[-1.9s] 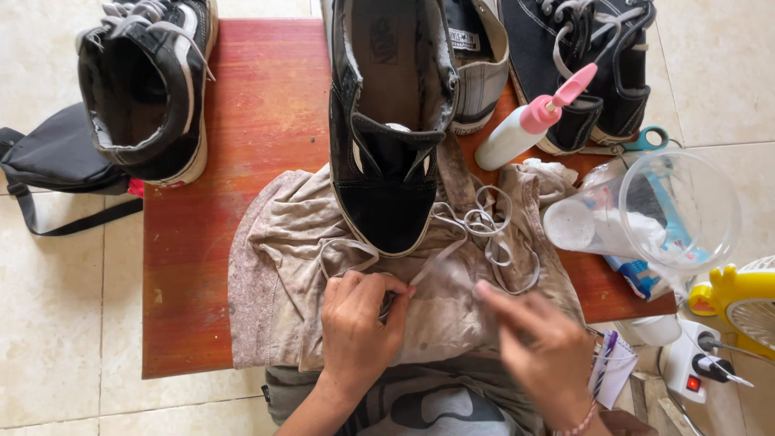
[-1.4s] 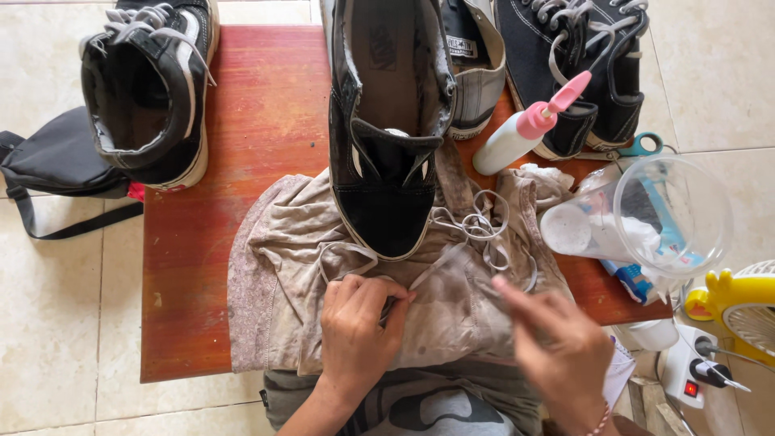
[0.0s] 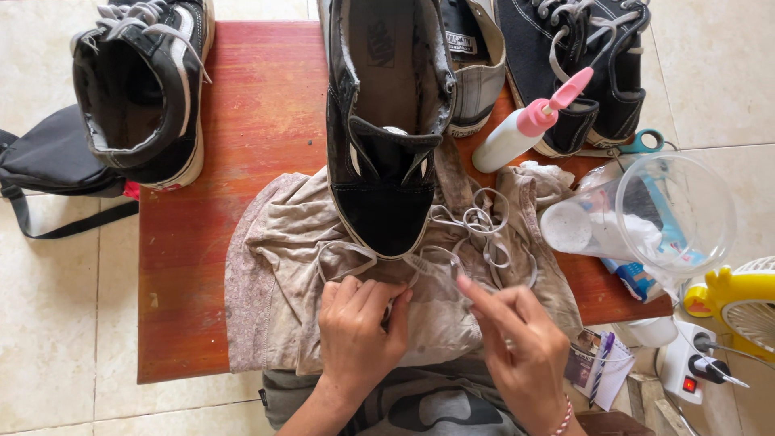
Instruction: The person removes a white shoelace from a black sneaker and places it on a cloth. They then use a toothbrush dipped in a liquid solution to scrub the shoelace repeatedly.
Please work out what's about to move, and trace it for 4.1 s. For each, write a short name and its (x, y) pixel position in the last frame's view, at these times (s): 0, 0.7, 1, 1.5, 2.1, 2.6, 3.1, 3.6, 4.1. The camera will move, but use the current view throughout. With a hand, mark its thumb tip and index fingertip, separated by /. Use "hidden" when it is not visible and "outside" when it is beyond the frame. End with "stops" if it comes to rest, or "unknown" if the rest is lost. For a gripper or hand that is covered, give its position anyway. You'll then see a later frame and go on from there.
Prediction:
white shoelace: (453, 248) (465, 254) (464, 241) (463, 249) (460, 246) (457, 247) (443, 263) (458, 249) (445, 245)
translucent toothbrush: (455, 277) (494, 272) (477, 287) (480, 285) (501, 265) (464, 299) (466, 246) (512, 226) (486, 241)
left hand: (403, 290)/(399, 296) (408, 294)/(398, 303) (407, 293)/(398, 303) (407, 292)/(397, 302) (408, 291)/(405, 297) (409, 297)/(415, 287) (360, 297)/(377, 292) (327, 322)/(357, 282) (395, 291)/(397, 280)
right hand: (470, 310)/(471, 276) (520, 312)/(504, 282) (494, 322)/(488, 292) (506, 314)/(492, 285) (522, 309)/(514, 274) (461, 316)/(477, 269) (458, 266)/(467, 268) (497, 240)/(502, 237) (487, 276)/(503, 242)

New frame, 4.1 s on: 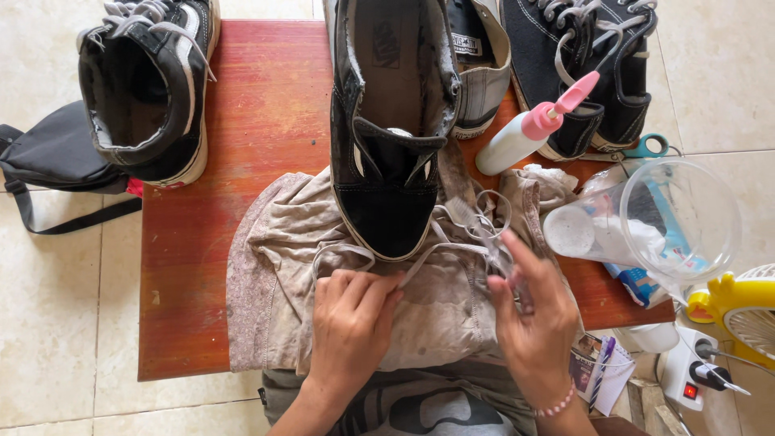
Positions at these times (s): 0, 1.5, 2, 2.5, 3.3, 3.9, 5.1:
white shoelace: (448, 246) (465, 245) (466, 250) (478, 265) (472, 266) stops
translucent toothbrush: (489, 242) (508, 271) (471, 301) (491, 296) (506, 287) (466, 294) (466, 290)
left hand: (398, 291)/(399, 280) (402, 302)/(405, 307) (401, 308)/(417, 305) (400, 309)/(417, 307) (406, 308)/(417, 303) (419, 370)/(423, 301) (408, 324)/(424, 301)
right hand: (490, 277)/(507, 243) (519, 318)/(518, 284) (504, 324)/(491, 297) (516, 336)/(500, 301) (529, 332)/(520, 296) (495, 322)/(483, 298) (499, 318)/(483, 293)

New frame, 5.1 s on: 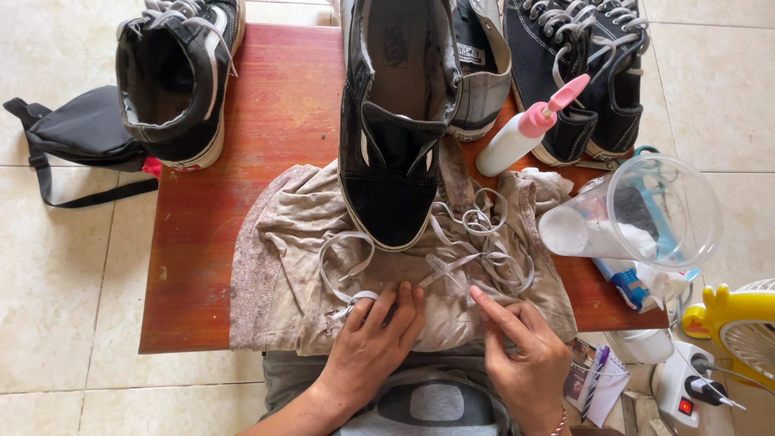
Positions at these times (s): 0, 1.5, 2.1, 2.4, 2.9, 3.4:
white shoelace: (466, 256) (462, 252) (458, 246) (458, 243) stops
translucent toothbrush: (461, 283) (456, 306) (472, 300) (484, 286) (457, 291) (486, 274)
left hand: (403, 313)/(420, 291) (411, 296)/(403, 295) (400, 286)/(395, 289) (404, 284)/(397, 288) (398, 289)/(404, 285) (399, 297)/(411, 278)
right hand: (493, 313)/(477, 286) (481, 330)/(473, 303) (493, 326)/(481, 299) (501, 319)/(492, 291) (486, 324)/(473, 293) (504, 317)/(497, 281)

